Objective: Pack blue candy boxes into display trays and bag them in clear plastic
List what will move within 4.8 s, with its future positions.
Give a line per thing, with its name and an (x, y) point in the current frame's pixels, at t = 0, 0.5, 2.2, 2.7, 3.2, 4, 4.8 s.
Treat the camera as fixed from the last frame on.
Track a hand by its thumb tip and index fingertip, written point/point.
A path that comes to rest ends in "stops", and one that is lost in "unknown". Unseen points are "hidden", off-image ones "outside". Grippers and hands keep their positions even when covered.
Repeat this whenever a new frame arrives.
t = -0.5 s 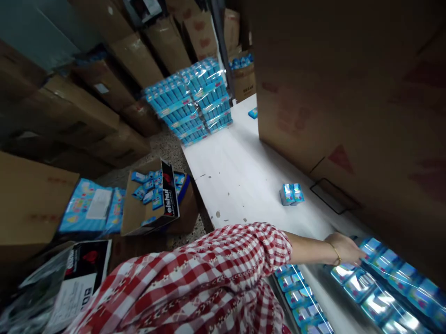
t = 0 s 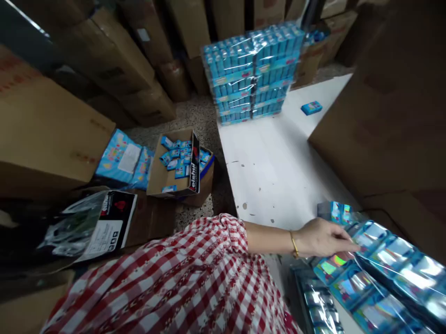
clear-bagged pack of blue candy boxes: (318, 304) (318, 304) (318, 304) (318, 304) (318, 304) (318, 304) (291, 250)
clear-bagged pack of blue candy boxes: (366, 299) (238, 211) (275, 15) (294, 15) (278, 7) hidden (284, 9)
clear-bagged pack of blue candy boxes: (403, 263) (250, 186) outside outside outside hidden outside
left hand: (369, 251)/(358, 252) (212, 182)/(211, 184) outside outside outside (292, 254)/(288, 251) unknown

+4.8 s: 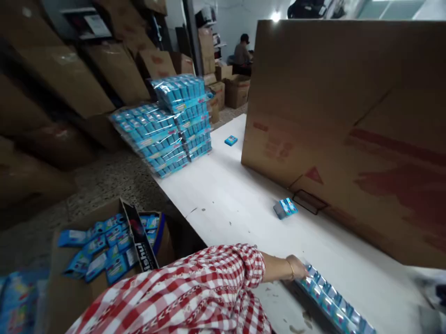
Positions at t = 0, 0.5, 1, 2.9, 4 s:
clear-bagged pack of blue candy boxes: (281, 262) (254, 241) (140, 110) (133, 100) (133, 100)
small bundle of blue candy boxes: (285, 208) (285, 208) hidden hidden (155, 105)

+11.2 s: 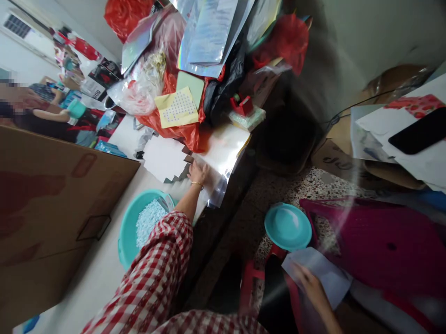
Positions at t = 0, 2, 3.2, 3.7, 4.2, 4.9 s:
magenta plastic stool: (383, 246) hidden hidden hidden hidden outside
white plastic sheet: (321, 276) (299, 265) (299, 265) hidden hidden hidden
left hand: (207, 166)/(196, 162) (225, 278)/(227, 263) outside outside unknown

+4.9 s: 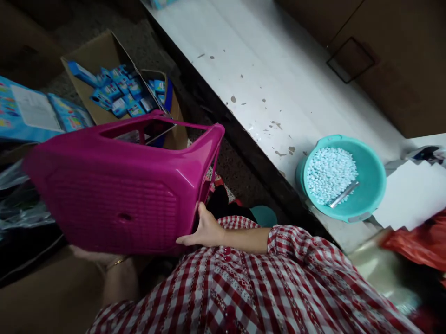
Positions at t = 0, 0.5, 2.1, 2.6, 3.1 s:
magenta plastic stool: (125, 190) (146, 196) (250, 152) (266, 145) (266, 145)
pink stool with brown cushion: hidden hidden (193, 209) (191, 212) (188, 216)
right hand: (177, 245)/(189, 207) (195, 252)/(205, 215) (259, 171)/(254, 173) unknown

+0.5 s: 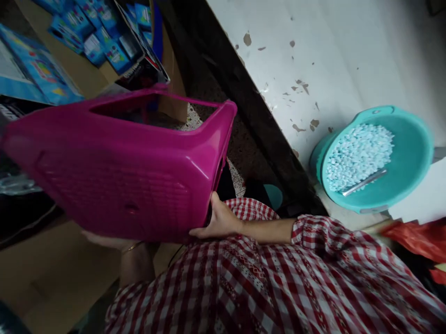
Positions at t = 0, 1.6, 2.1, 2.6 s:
magenta plastic stool: (129, 172) (260, 122) (278, 114) (278, 114)
left hand: (87, 223)/(82, 197) (190, 174)/(178, 169) unknown
right hand: (188, 236)/(201, 196) (267, 146)/(261, 148) unknown

